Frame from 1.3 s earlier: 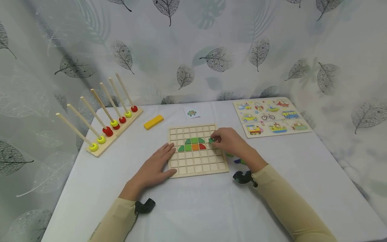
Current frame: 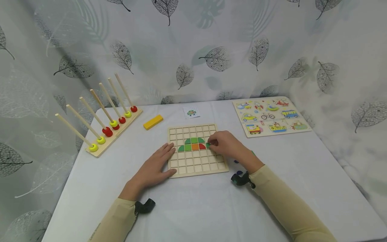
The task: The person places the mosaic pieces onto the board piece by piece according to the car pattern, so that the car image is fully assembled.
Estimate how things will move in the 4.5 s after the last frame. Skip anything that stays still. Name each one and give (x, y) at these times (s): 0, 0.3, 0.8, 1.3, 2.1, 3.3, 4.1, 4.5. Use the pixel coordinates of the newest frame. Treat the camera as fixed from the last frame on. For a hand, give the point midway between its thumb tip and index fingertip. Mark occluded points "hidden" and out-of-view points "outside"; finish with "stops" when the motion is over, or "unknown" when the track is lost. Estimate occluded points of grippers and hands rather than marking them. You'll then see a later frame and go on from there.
dark green quarter-circle tile: hidden hidden (251, 154) (251, 154) (250, 153) (240, 141) (218, 139) (207, 141)
right hand: (211, 145) (217, 140) (234, 137) (248, 144) (252, 155) (241, 143) (219, 142) (208, 143)

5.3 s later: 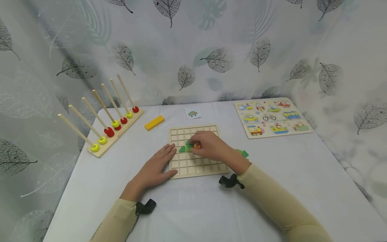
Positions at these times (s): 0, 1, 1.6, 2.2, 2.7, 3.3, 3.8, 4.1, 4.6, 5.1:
dark green quarter-circle tile: (190, 147) (183, 154) stops
light green square tile: (232, 154) (232, 154) (232, 154) (232, 154) (232, 154) (232, 154) (232, 154) (232, 153) (231, 153) (224, 144)
right hand: (191, 148) (182, 155) (184, 157) (187, 149) (208, 141) (229, 144) (234, 153) (234, 156) (232, 155) (225, 146)

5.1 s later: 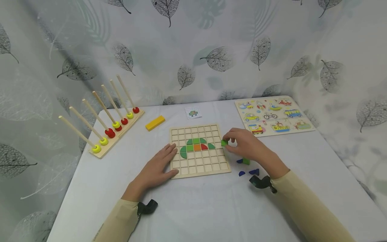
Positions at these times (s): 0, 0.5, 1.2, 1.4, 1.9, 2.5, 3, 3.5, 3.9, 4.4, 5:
light green square tile: (224, 143) (203, 144) (192, 151) (191, 151) (191, 154) stops
right hand: (225, 146) (203, 147) (193, 152) (192, 153) (191, 155) (191, 156) (199, 145) (220, 138) (232, 139) (240, 144) (241, 152)

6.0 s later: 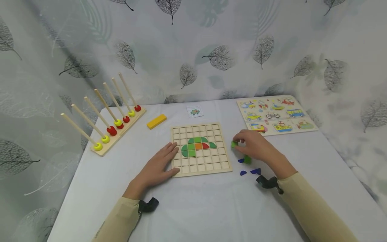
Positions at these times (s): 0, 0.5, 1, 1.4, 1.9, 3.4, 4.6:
light green square tile: (235, 145) (220, 143) (212, 143) (205, 146) (200, 151) stops
right hand: (235, 146) (222, 144) (213, 144) (206, 149) (200, 152) (213, 144) (247, 149)

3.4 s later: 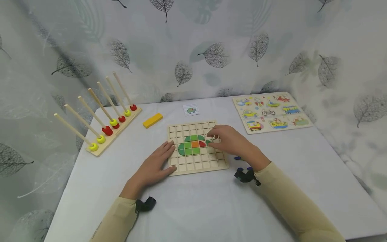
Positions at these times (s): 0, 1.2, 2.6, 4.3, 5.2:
light green square tile: (244, 158) (244, 158) (245, 157) (219, 143) (205, 148)
right hand: (209, 142) (243, 147) (246, 160) (221, 145) (206, 150)

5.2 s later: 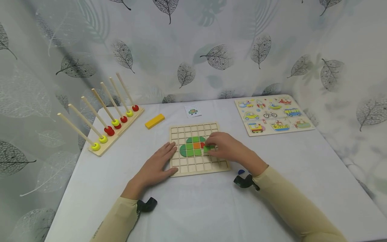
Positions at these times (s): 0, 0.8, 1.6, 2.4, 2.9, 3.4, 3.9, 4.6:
dark green quarter-circle tile: (246, 151) (246, 151) hidden (245, 152) (243, 149) (239, 149) (226, 148) (216, 149)
right hand: (208, 151) (206, 152) (229, 144) (246, 151) (245, 153) (241, 151) (228, 149) (216, 151)

